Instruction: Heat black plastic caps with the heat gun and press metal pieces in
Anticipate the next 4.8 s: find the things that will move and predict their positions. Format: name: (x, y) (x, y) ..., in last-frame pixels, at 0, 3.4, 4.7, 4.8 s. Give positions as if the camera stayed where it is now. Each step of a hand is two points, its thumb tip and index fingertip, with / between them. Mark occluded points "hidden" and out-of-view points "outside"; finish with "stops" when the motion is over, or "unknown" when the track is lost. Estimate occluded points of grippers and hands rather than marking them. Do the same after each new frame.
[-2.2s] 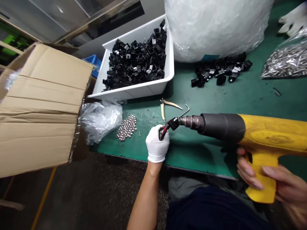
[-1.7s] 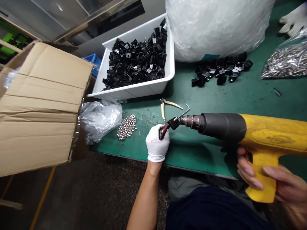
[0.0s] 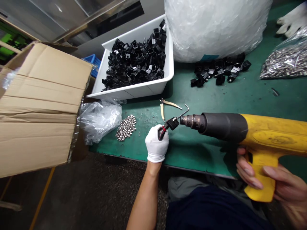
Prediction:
yellow heat gun: (258, 137) outside stops
red and black handled pliers: (164, 131) (257, 136) (251, 150) (249, 152)
metal hex key: (184, 112) (184, 112) (207, 127) (218, 134)
black plastic cap: (173, 123) (258, 109) (234, 132) (230, 132)
small metal insert: hidden (265, 103) (233, 129) (228, 131)
left hand: (164, 130)/(162, 127) (198, 132)/(194, 138) (197, 129)/(198, 131) (203, 136)/(205, 141)
right hand: (264, 169)/(242, 153) (243, 138)/(234, 148) (242, 155)/(232, 146) (239, 156)/(231, 147)

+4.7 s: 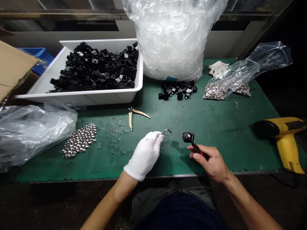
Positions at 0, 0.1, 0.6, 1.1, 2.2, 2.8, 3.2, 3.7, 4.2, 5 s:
red and black handled pliers: (199, 151) (197, 153) (195, 154) (193, 156) (184, 172) (188, 170) (190, 169) (191, 171) (186, 159) (188, 159)
metal hex key: (164, 132) (167, 136) (165, 140) (166, 149) (160, 152) (157, 155) (161, 158) (162, 160) (162, 148) (167, 149)
black plastic cap: (188, 137) (186, 138) (182, 141) (179, 149) (166, 151) (170, 159) (173, 159) (175, 164) (172, 146) (175, 148)
small metal insert: (187, 135) (185, 137) (179, 140) (175, 147) (162, 148) (166, 156) (169, 158) (170, 162) (167, 147) (172, 147)
left hand: (161, 137)/(162, 139) (164, 142)/(167, 147) (166, 147)/(168, 146) (166, 156)/(169, 150) (160, 152)/(163, 155) (157, 158)/(161, 156) (161, 159)/(164, 161) (163, 162)/(165, 166) (161, 151)/(164, 152) (166, 152)/(168, 158)
right hand: (193, 156)/(188, 149) (192, 156)/(187, 151) (189, 159)/(186, 152) (190, 160)/(189, 167) (185, 161)/(175, 185) (187, 167)/(182, 185) (190, 165)/(184, 186) (191, 167)/(188, 188) (185, 157)/(178, 169) (184, 162)/(187, 166)

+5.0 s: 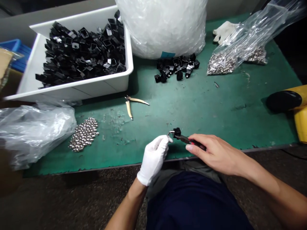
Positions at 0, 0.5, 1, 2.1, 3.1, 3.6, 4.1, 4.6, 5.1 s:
red and black handled pliers: (192, 142) (197, 144) (196, 150) (193, 154) (192, 154) (190, 154) (205, 155) (207, 151) (201, 142)
metal hex key: (168, 134) (174, 135) (177, 140) (179, 141) (178, 141) (177, 141) (181, 145) (181, 145) (180, 134)
black plastic cap: (177, 133) (184, 132) (186, 138) (187, 139) (185, 139) (184, 139) (191, 144) (189, 146) (185, 138)
small metal insert: (173, 132) (179, 132) (182, 138) (183, 139) (182, 139) (181, 137) (186, 143) (185, 144) (183, 134)
left hand: (167, 138)/(170, 143) (173, 138)/(176, 150) (175, 142)/(175, 162) (177, 146)/(184, 161) (177, 147)/(185, 161) (175, 147)/(181, 162) (181, 149)/(176, 166) (183, 147)/(176, 164) (179, 142)/(173, 138)
right hand: (187, 146)/(191, 149) (190, 149)/(199, 153) (192, 160)/(197, 162) (188, 164)/(192, 166) (186, 164)/(190, 168) (185, 163)/(189, 168) (206, 161)/(212, 163) (212, 156)/(217, 156) (209, 147)/(213, 147)

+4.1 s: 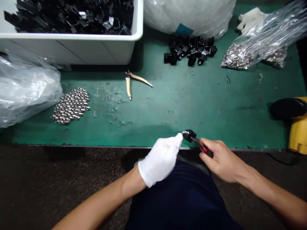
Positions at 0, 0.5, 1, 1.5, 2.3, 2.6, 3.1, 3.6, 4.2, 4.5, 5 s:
red and black handled pliers: (203, 148) (204, 145) (200, 135) (200, 136) (206, 142) (202, 144) (201, 146) (195, 151) (191, 151) (190, 150) (194, 150)
metal hex key: (182, 134) (182, 134) (181, 124) (181, 129) (186, 127) (183, 126) (182, 125) (181, 132) (174, 132) (171, 130) (175, 134)
black plastic cap: (189, 135) (187, 137) (184, 129) (185, 133) (194, 131) (191, 130) (188, 133) (187, 137) (183, 137) (180, 135) (180, 141)
small metal insert: (187, 133) (185, 134) (183, 125) (184, 130) (190, 128) (187, 127) (186, 128) (186, 133) (180, 133) (177, 131) (178, 137)
left hand: (182, 138)/(174, 154) (184, 136)/(173, 152) (179, 131)/(172, 127) (182, 133)/(168, 132) (180, 135)/(179, 137) (179, 134)/(179, 139) (178, 132)/(174, 140) (179, 136)/(175, 151) (171, 137)/(172, 146) (166, 135)/(165, 143) (168, 141)/(170, 136)
right hand: (202, 154)/(209, 156) (209, 149)/(215, 150) (207, 141)/(211, 141) (207, 142)/(210, 139) (206, 152)/(213, 149) (202, 161)/(203, 157) (209, 166)/(206, 161) (196, 174)/(196, 167) (187, 170)/(189, 165) (187, 163)/(190, 162) (199, 155)/(204, 157)

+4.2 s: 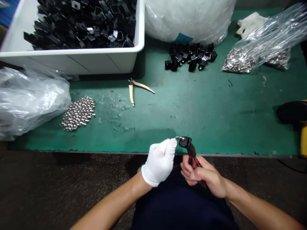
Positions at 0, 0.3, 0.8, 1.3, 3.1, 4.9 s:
red and black handled pliers: (194, 157) (193, 156) (198, 156) (198, 147) (191, 144) (195, 144)
black plastic cap: (185, 142) (183, 141) (183, 147) (182, 142) (184, 130) (180, 133)
small metal insert: (182, 139) (179, 137) (180, 143) (181, 138) (180, 128) (175, 132)
left hand: (173, 144)/(175, 152) (169, 141)/(168, 149) (170, 147)/(173, 142) (179, 137)/(167, 142) unknown
right hand: (191, 178)/(192, 172) (190, 170)/(193, 169) (203, 161)/(207, 164) (204, 152)/(208, 151) (185, 152)/(189, 152) (197, 150)/(199, 149)

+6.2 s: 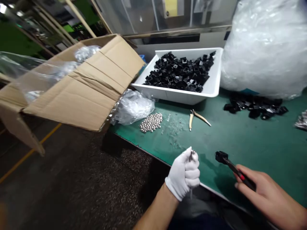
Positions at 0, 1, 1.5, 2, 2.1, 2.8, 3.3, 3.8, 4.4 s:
red and black handled pliers: (240, 175) (190, 75) (212, 111) (236, 148) (232, 144) (259, 113) (240, 106) (240, 107) (255, 154)
metal hex key: (191, 161) (156, 142) (144, 135) (152, 136) (164, 135) (198, 139) (199, 143) (198, 143) (211, 132)
black plastic cap: hidden hidden hidden hidden hidden hidden (232, 104) (230, 104) (246, 135)
left hand: (191, 149)/(193, 158) (143, 131)/(147, 136) (147, 137)/(149, 137) (156, 138)/(156, 135) (165, 139)/(164, 137) (199, 144)/(195, 144) (198, 147)/(198, 145) (198, 148)/(197, 144) (215, 136)/(211, 129)
right hand: (236, 181)/(243, 185) (191, 80)/(197, 74) unknown

